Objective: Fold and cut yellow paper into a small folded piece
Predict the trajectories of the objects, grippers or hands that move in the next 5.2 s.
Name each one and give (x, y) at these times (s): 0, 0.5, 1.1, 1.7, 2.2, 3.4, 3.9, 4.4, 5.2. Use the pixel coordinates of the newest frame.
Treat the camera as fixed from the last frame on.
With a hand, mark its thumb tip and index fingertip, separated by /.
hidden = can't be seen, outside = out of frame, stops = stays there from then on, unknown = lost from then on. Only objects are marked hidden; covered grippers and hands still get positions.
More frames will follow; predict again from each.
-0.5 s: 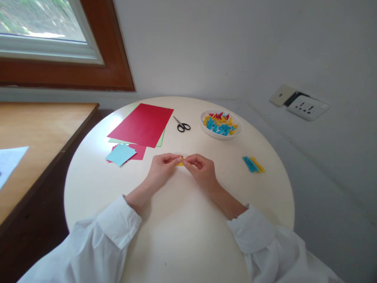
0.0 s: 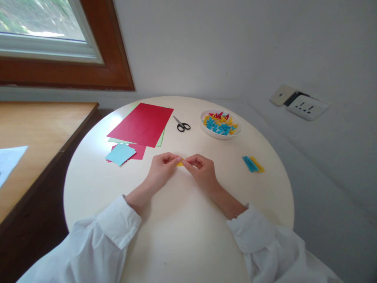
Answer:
small folded yellow paper: (180, 164) (180, 162) (180, 161) (180, 160) (179, 159) (185, 161) (187, 161) (187, 161) (187, 158)

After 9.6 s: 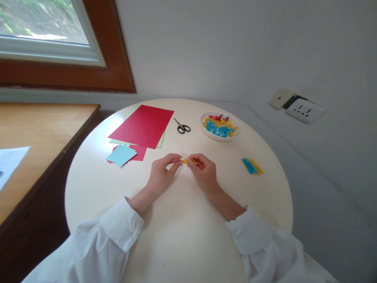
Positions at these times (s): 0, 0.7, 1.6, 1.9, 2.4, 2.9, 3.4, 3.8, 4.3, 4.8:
small folded yellow paper: (187, 161) (187, 161) (187, 162) (187, 162) (185, 161) (183, 163) (183, 162) (183, 159) (180, 162) (179, 162)
left hand: (181, 163)/(182, 160) (180, 163)/(183, 161) (183, 163)/(183, 167) (182, 163)/(183, 168) (182, 163)/(181, 168) (182, 164)/(182, 169) (180, 163)/(180, 169) (179, 161)/(179, 166) (180, 164)/(183, 157) (180, 164)/(182, 160)

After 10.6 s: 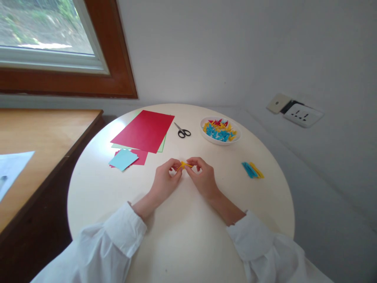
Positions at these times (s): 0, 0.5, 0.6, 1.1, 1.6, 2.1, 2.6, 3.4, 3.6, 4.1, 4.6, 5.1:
right hand: (187, 166)/(186, 162) (188, 165)/(186, 160) (187, 166)/(186, 162) (186, 165)/(186, 166) (185, 167)/(181, 166) (187, 166)/(180, 165) (188, 167)/(181, 165) (187, 167)/(186, 168) (187, 167)/(186, 168) (186, 167)/(186, 169) (187, 167)/(185, 168) (189, 164)/(191, 168)

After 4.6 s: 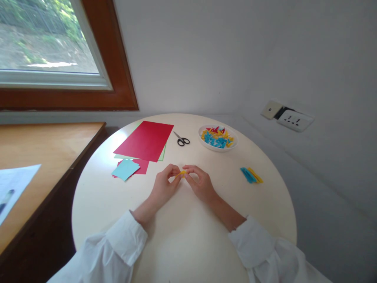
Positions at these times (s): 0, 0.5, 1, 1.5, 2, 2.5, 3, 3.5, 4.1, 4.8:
right hand: (186, 175)/(184, 176) (188, 172)/(190, 175) (186, 173)/(189, 172) (188, 171)/(188, 165) (186, 177)/(189, 176) stops

